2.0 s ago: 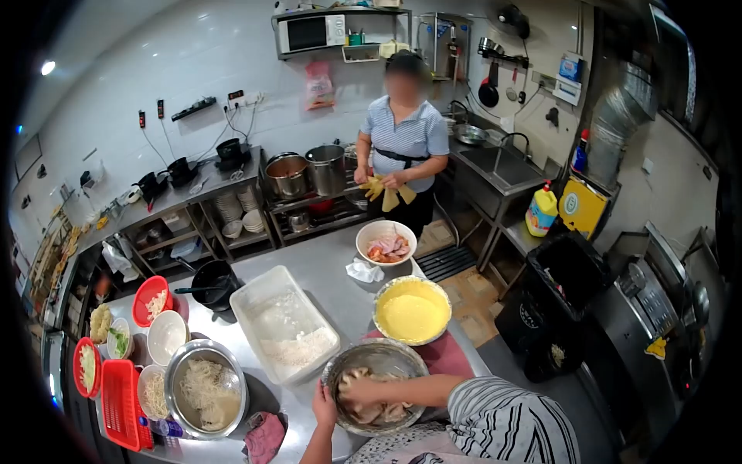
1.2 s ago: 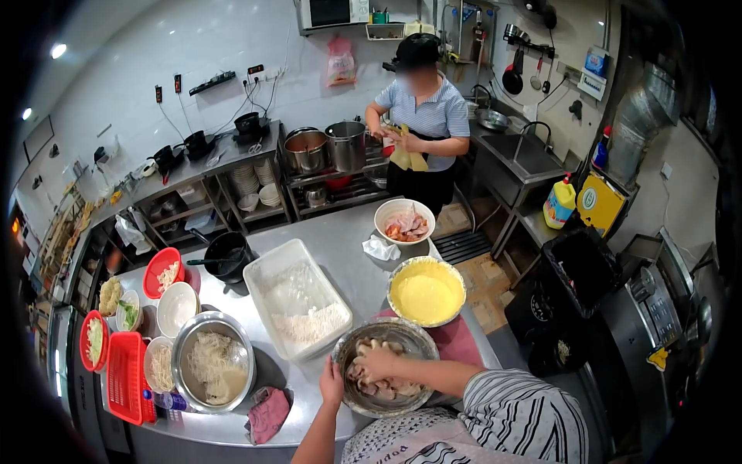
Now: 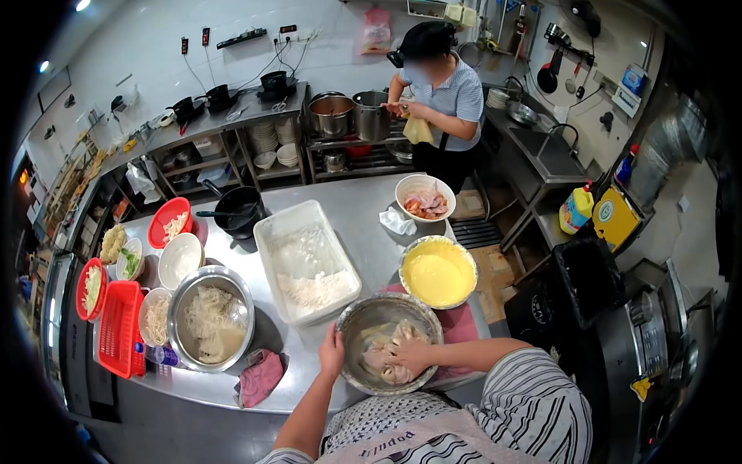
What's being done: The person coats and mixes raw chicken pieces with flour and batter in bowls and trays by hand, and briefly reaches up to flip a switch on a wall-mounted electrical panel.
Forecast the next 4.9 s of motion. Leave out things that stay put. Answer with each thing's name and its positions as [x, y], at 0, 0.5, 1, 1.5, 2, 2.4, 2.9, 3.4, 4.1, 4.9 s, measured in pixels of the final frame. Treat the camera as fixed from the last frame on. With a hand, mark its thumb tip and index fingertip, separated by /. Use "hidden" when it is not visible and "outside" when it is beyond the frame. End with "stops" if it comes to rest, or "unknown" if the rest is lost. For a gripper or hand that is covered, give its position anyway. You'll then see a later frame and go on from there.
heap of raw chicken pieces: [392, 353] [382, 338] [379, 348] stops
left hand: [339, 334]/[334, 323] [337, 328]/[326, 322] [312, 320]/[282, 320] [281, 302]/[275, 297] [285, 308]/[277, 302] [288, 310]/[281, 302] [281, 308]/[277, 302] [279, 304]/[277, 298] [283, 306]/[278, 298] [285, 309]/[276, 300]
right hand: [404, 373]/[387, 359] [382, 341]/[386, 332] [403, 339]/[398, 335] [345, 300]/[336, 292] [293, 292]/[299, 278] [284, 287]/[284, 289] [294, 271]/[286, 272] [385, 304]/[377, 305] [351, 303]/[348, 298] [279, 279]/[278, 271]

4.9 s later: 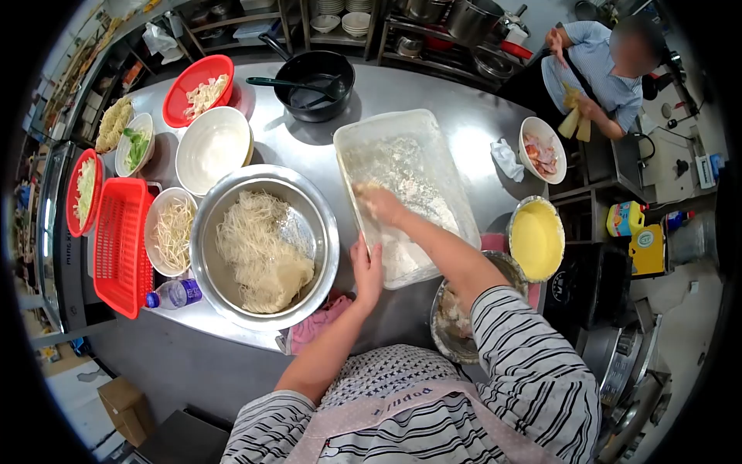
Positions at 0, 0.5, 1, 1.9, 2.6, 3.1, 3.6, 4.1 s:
heap of raw chicken pieces: [456, 317] [456, 317] [456, 317] [471, 311] [473, 314] [473, 321] [470, 333] [468, 330]
left hand: [377, 247]/[362, 230] [368, 245]/[362, 231] [370, 244]/[360, 231] [371, 242]/[364, 226] [434, 307]/[425, 293] [434, 297]/[431, 282] [441, 291]/[438, 276] [447, 293]/[446, 281]
right hand: [366, 196]/[364, 182] [374, 223]/[366, 226] [396, 199]/[383, 200] [473, 311]/[481, 298] [469, 327]/[472, 310] [477, 298]/[479, 284] [443, 329]/[438, 314] [472, 350]/[468, 336]

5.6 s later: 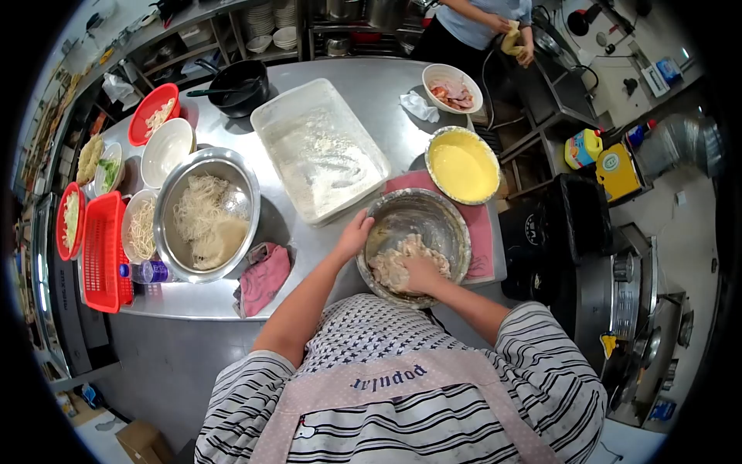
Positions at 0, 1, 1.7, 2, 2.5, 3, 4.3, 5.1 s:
heap of raw chicken pieces: [407, 266] [394, 251] [398, 257] [411, 264] [403, 254] [400, 265] [400, 258] [406, 255]
left hand: [372, 219]/[372, 209] [356, 232]/[357, 224] [355, 230]/[356, 222] [355, 229]/[355, 222] [357, 227]/[358, 219] stops
right hand: [402, 280]/[401, 260] [397, 220]/[395, 218] [373, 248]/[375, 245] [416, 244]/[418, 240] [376, 244]/[375, 234] [419, 280]/[403, 267] [372, 251]/[376, 239] [393, 230]/[400, 226]

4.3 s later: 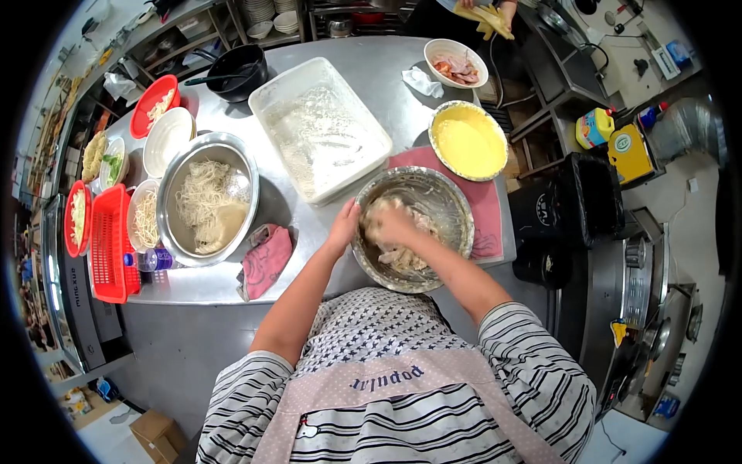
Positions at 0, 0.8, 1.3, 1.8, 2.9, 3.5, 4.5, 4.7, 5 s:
heap of raw chicken pieces: [402, 237] [410, 235] [399, 253] [406, 221] stops
left hand: [357, 206]/[358, 199] [361, 206]/[360, 199] [360, 205]/[359, 197] [354, 204]/[358, 198] [355, 206]/[358, 200] [335, 196]/[324, 201] [302, 178]/[284, 171] [303, 194]/[288, 192] [347, 210]/[348, 207]
right hand: [374, 230]/[377, 218] [396, 209]/[403, 204] [387, 230]/[380, 246] [411, 224]/[411, 213] [410, 208]/[411, 193] [420, 256]/[407, 241] [422, 248]/[433, 222] [415, 247]/[433, 218] [381, 242]/[391, 210]

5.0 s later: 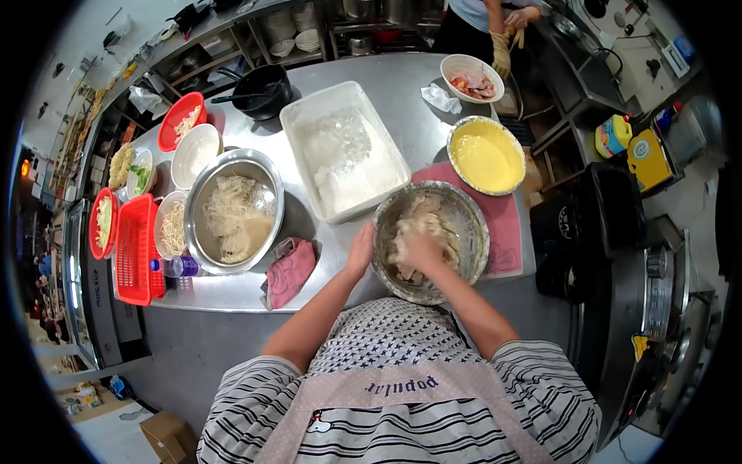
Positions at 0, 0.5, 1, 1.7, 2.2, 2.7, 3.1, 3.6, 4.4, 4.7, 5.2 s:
heap of raw chicken pieces: [424, 239] [427, 241] [424, 241] [423, 251] [435, 238] [424, 238] [418, 251] [425, 256] [417, 245] [408, 251] [424, 235]
right hand: [402, 256]/[411, 225] [438, 236]/[439, 216] [439, 215]/[434, 210] [425, 269]/[414, 253] [442, 243]/[445, 227] [428, 219]/[430, 204] [390, 251]/[390, 245] [438, 267]/[438, 237] [445, 242]/[443, 237] [392, 238]/[394, 236] [421, 238]/[422, 216]

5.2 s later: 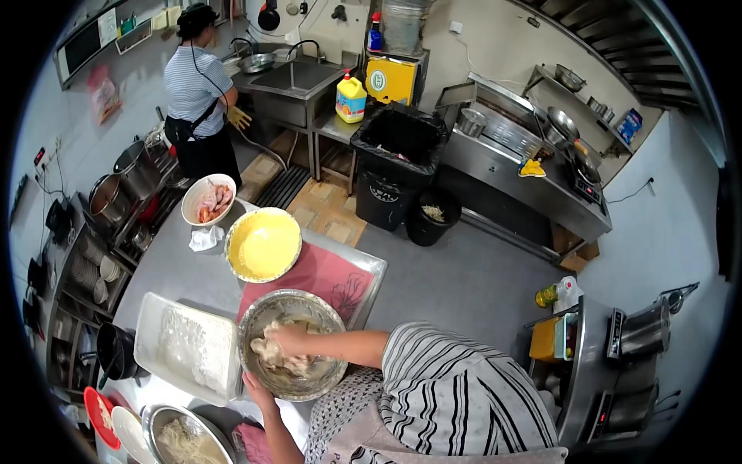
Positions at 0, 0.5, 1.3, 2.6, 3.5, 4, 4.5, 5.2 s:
heap of raw chicken pieces: [284, 348] [278, 344] [296, 354] [304, 347] [294, 345] [309, 339] [302, 343] [257, 391]
battered chicken piece: hidden hidden hidden hidden hidden hidden [280, 355] [194, 364]
left hand: [247, 373]/[246, 368] [250, 375]/[246, 372] [254, 383]/[255, 377] [236, 409]/[215, 403] [235, 409]/[219, 402] [236, 408]/[218, 401] [235, 407]/[215, 401] [217, 409]/[214, 403]
right hand: [284, 352]/[268, 339] [291, 363]/[276, 359] [323, 359]/[318, 358] [290, 359]/[287, 352] [286, 367]/[279, 371] [281, 341]/[278, 333] [285, 359]/[278, 354] [190, 358]/[188, 355]

